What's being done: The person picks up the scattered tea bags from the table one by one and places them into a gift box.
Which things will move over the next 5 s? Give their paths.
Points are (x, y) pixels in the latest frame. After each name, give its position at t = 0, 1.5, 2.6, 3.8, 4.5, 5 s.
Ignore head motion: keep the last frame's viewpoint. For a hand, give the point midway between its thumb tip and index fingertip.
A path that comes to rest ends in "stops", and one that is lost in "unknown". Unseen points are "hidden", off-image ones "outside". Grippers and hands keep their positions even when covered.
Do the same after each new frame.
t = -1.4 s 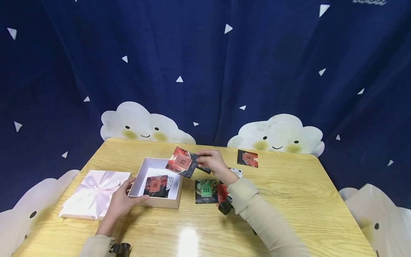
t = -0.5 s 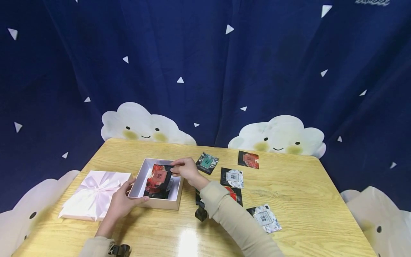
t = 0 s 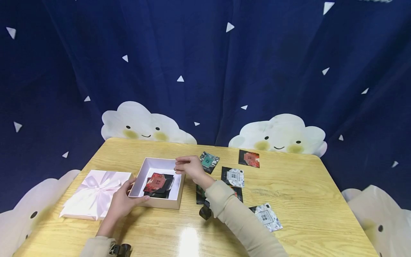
right hand: (178, 163) (209, 168) (242, 176) (265, 203) (269, 212) (269, 205)

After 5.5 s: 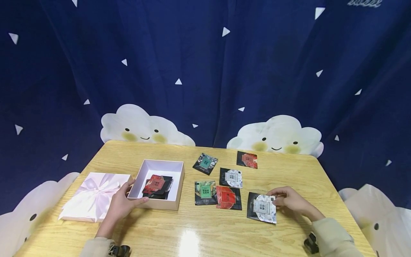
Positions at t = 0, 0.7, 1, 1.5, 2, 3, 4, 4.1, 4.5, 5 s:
white and black tea bag: (262, 208) (261, 201) (259, 195) (254, 187) (247, 180) (225, 170) (196, 165) (194, 164) (183, 165) (170, 173)
right hand: (271, 199) (272, 191) (270, 187) (266, 180) (260, 173) (239, 164) (210, 161) (208, 160) (197, 160) (184, 166)

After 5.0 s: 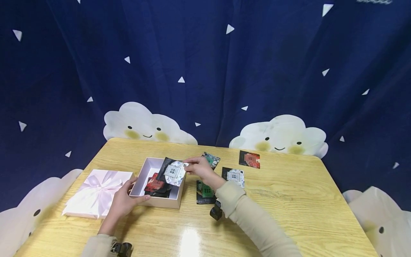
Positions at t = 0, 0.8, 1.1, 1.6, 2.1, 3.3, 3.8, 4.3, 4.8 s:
white and black tea bag: (172, 172) (159, 185) stops
right hand: (186, 165) (178, 169) (182, 170) (195, 171) (211, 167) (244, 152) (254, 151) (256, 157) (257, 159)

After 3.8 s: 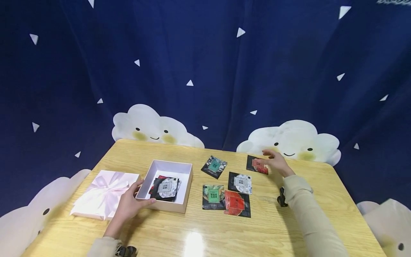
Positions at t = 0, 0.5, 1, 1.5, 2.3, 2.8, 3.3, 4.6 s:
red and black tea bag: (258, 165) (258, 165) (258, 164) (260, 163) (259, 163) (262, 158) (262, 158) (238, 164)
right hand: (262, 156) (265, 162) (265, 164) (267, 163) (270, 160) (273, 156) (274, 155) (250, 159)

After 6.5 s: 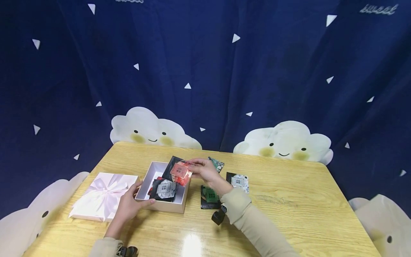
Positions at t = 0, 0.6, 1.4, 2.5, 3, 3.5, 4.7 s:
red and black tea bag: (178, 171) (166, 183) (161, 187) stops
right hand: (190, 164) (178, 173) (191, 174) (221, 171) (236, 174) (245, 177) (247, 181)

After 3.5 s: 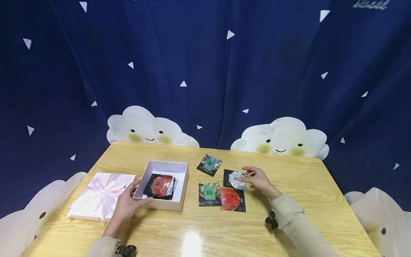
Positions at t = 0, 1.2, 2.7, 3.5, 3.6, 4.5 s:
white and black tea bag: (235, 180) (235, 180) (240, 172) (218, 167) (214, 166) (170, 177)
right hand: (242, 174) (244, 178) (253, 167) (231, 160) (226, 159) (181, 168)

